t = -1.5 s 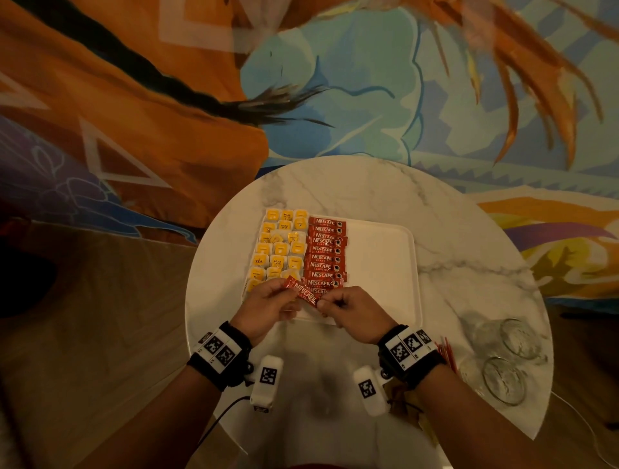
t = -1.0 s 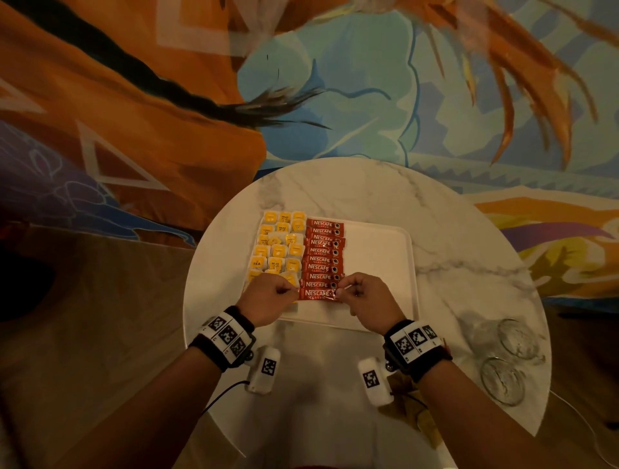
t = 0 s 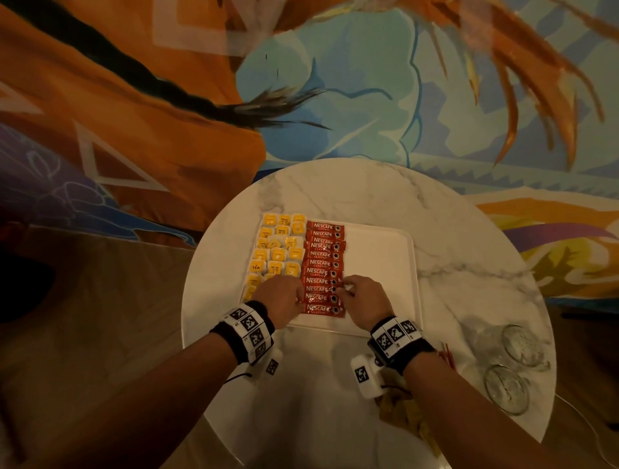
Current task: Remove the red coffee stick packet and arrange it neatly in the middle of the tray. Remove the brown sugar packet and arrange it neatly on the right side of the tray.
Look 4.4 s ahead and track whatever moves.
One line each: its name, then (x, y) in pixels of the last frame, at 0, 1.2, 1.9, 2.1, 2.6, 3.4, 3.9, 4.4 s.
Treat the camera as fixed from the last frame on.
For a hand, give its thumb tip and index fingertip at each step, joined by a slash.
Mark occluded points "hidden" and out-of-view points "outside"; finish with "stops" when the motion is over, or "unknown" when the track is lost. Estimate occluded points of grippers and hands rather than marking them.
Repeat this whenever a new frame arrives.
left hand: (307, 302)/(303, 301) (304, 302)/(302, 298) (334, 338)/(333, 322) (358, 369)/(356, 349) (408, 416)/(397, 389) (381, 387)/(371, 389) (352, 354)/(360, 354) (365, 346)/(380, 338)
right hand: (337, 287)/(340, 281) (339, 252)/(341, 243) (360, 307)/(360, 286) (390, 351)/(384, 322) (421, 413)/(414, 394) (407, 381)/(401, 374) (389, 353)/(388, 342) (377, 344)/(376, 338)

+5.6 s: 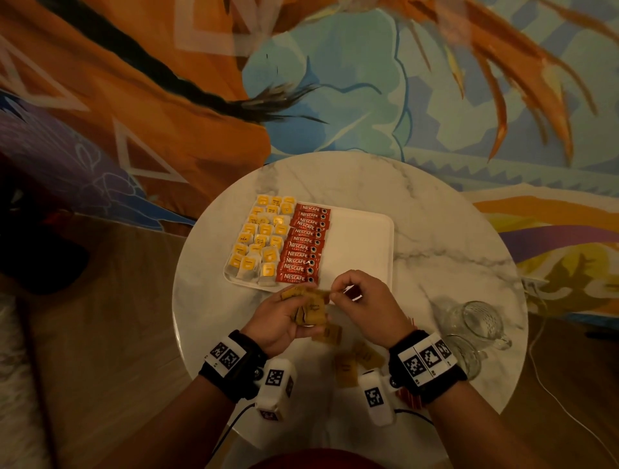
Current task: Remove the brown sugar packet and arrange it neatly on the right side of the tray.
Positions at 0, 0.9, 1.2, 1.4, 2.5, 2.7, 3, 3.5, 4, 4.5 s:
brown sugar packet: (320, 298) (324, 299) (311, 297) (308, 295) (337, 216) stops
brown sugar packet: hidden hidden hidden hidden (293, 253) (294, 251) (295, 247) (301, 243) (351, 211) (350, 218)
left hand: (309, 295)/(318, 286) (316, 304)/(317, 292) (307, 287)/(305, 279) (303, 283)/(302, 275) (286, 259)/(292, 245) (286, 256)/(292, 247) (288, 254)/(291, 243) (295, 252)/(299, 244) (289, 248)/(297, 235) (287, 240)/(294, 233)
right hand: (333, 293)/(333, 292) (332, 298)/(323, 287) (318, 293)/(312, 298) (313, 292)/(309, 296) (344, 219)/(343, 223) (344, 220)/(342, 226) (323, 222)/(320, 233) (306, 254)/(308, 257) (356, 219)/(352, 224) (359, 219)/(360, 227)

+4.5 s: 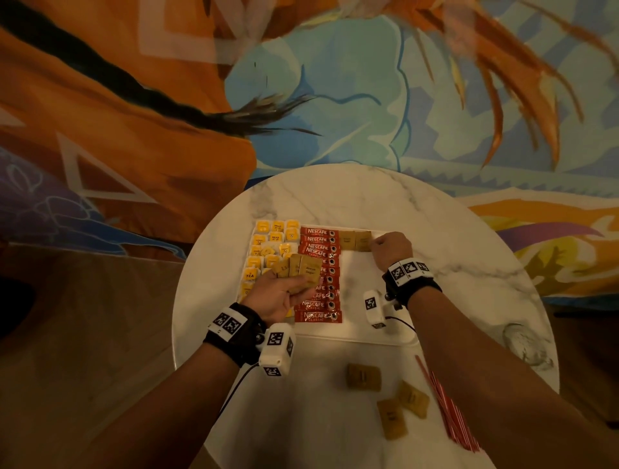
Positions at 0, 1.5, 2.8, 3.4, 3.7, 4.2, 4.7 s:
brown sugar packet: (310, 270) (347, 255) stops
brown sugar packet: hidden (315, 277) (360, 248) (364, 256) stops
brown sugar packet: hidden hidden hidden (322, 278) (324, 276) (329, 292) (352, 271)
left hand: (307, 277)/(311, 266) (304, 275)/(312, 269) (313, 270)/(315, 264) (315, 277)/(321, 269) (318, 277)/(322, 272) (321, 278)/(325, 276) (320, 282)/(320, 276)
right hand: (374, 241)/(374, 249) (354, 256)/(358, 267) (368, 248)/(367, 260) (372, 255)/(371, 263) (335, 261)/(334, 271) (335, 287)/(331, 290) (357, 267)/(357, 270)

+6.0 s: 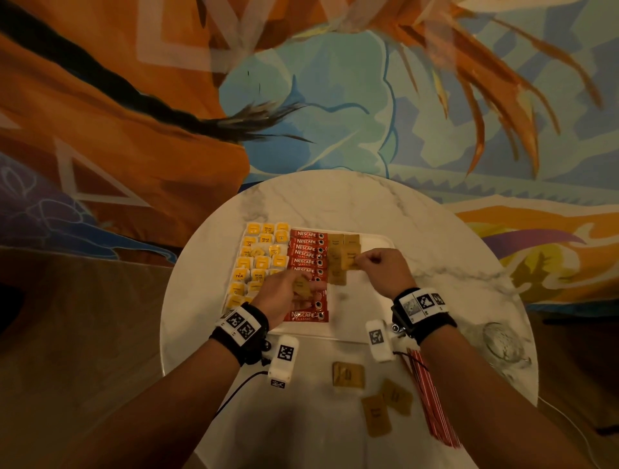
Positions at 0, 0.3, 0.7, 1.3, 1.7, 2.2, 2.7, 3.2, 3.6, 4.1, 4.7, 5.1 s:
brown sugar packet: (351, 259) (357, 269) stops
brown sugar packet: (303, 288) (306, 291) (318, 288) (324, 296) (332, 284) (329, 291) stops
brown sugar packet: (348, 375) (348, 375) (348, 375) (348, 375) (348, 375) (348, 375) (348, 375) (349, 374) (346, 361) (354, 361) (352, 367) (343, 358)
brown sugar packet: (396, 396) (396, 396) (396, 396) (396, 396) (396, 396) (396, 396) (396, 396) (396, 396) (396, 396) (396, 396) (392, 396) (381, 381)
left hand: (300, 273)/(312, 277) (304, 280)/(314, 277) (313, 285)/(314, 280) (319, 295)/(319, 282) (330, 290)/(333, 285) (326, 283)/(328, 283) (332, 287)/(332, 289) (337, 288)/(338, 294) (347, 339)/(339, 333) (356, 340)/(360, 355) (368, 384)/(360, 379) (382, 419)/(365, 405)
right hand: (359, 256)/(354, 263) (367, 268)/(368, 283) (361, 267)/(362, 270) (336, 289)/(335, 297) (346, 284)/(342, 287) (349, 316)/(348, 319) (352, 347)/(347, 344) (352, 366)/(353, 361) (358, 365)/(359, 370) (369, 355)/(367, 363) (390, 391)/(403, 390) (388, 375)/(396, 381)

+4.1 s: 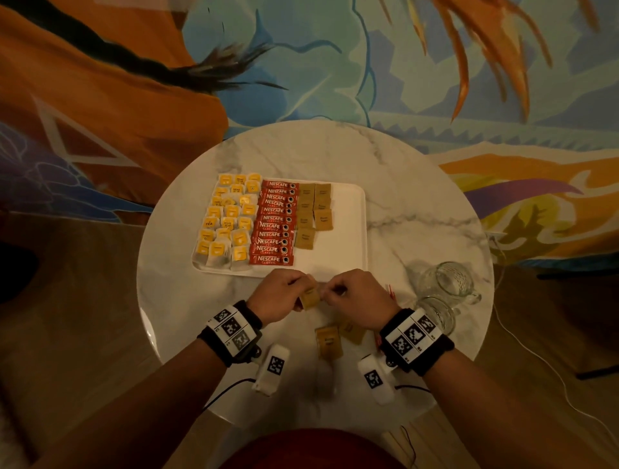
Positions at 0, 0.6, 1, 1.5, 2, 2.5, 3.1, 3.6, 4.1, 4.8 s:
brown sugar packet: (309, 297) (310, 303) (302, 295) (291, 285) (281, 275) (280, 262) (273, 258) (271, 256) (270, 257) (279, 260)
brown sugar packet: (352, 331) (346, 328) (337, 315) (334, 291) (328, 249) (323, 237) (317, 239) stops
brown sugar packet: (329, 342) (329, 342) (329, 345) (320, 334) (297, 286) (297, 271) (293, 264) (294, 261) (299, 251) (294, 246)
left hand: (311, 277)/(316, 291) (322, 317)/(315, 313) (333, 346)/(320, 336) (319, 329)/(314, 329) (301, 285)/(300, 277) (301, 270)/(299, 261) (292, 267)/(295, 256) (290, 264)/(288, 257) (273, 271)/(282, 254) (288, 268)/(298, 254)
right hand: (322, 290)/(321, 297) (344, 323)/(356, 323) (343, 310)/(351, 316) (336, 287)/(340, 285) (335, 248)/(336, 249) (326, 231)/(330, 235) (321, 226)/(323, 226) (301, 256)/(300, 262) (305, 246)/(304, 253) (290, 251)/(289, 260)

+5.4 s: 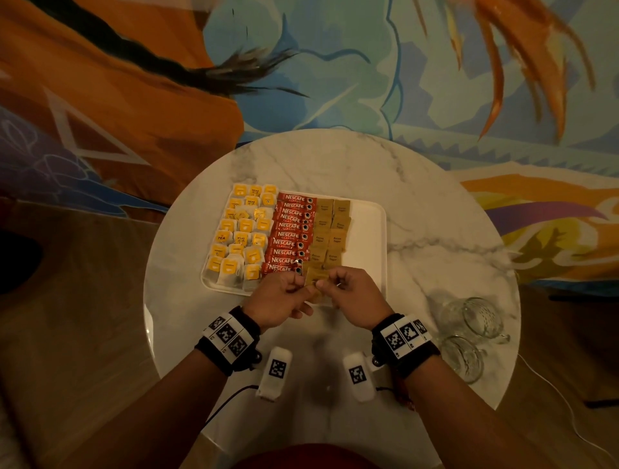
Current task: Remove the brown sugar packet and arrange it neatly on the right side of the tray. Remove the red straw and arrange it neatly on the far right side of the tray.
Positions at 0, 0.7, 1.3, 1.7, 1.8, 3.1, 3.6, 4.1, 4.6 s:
brown sugar packet: (313, 290) (331, 278) stops
bunch of red straws: (405, 384) (405, 384) (405, 384) (405, 384) (405, 384) (414, 346) (407, 385) (408, 390) (384, 391)
left hand: (313, 287)/(315, 290) (312, 277)/(316, 269) (309, 280)/(313, 263) (307, 278)/(314, 264) (306, 278)/(314, 264) (341, 342)/(342, 328) (335, 350)/(337, 337) (329, 361)/(331, 348) (341, 358)/(347, 335)
right hand: (320, 281)/(320, 287) (333, 272)/(340, 268) (333, 265)/(341, 260) (335, 231)/(343, 225) (335, 231)/(343, 224) (370, 354)/(385, 325) (371, 371)/(375, 331) (368, 359)/(383, 327) (364, 374)/(384, 333)

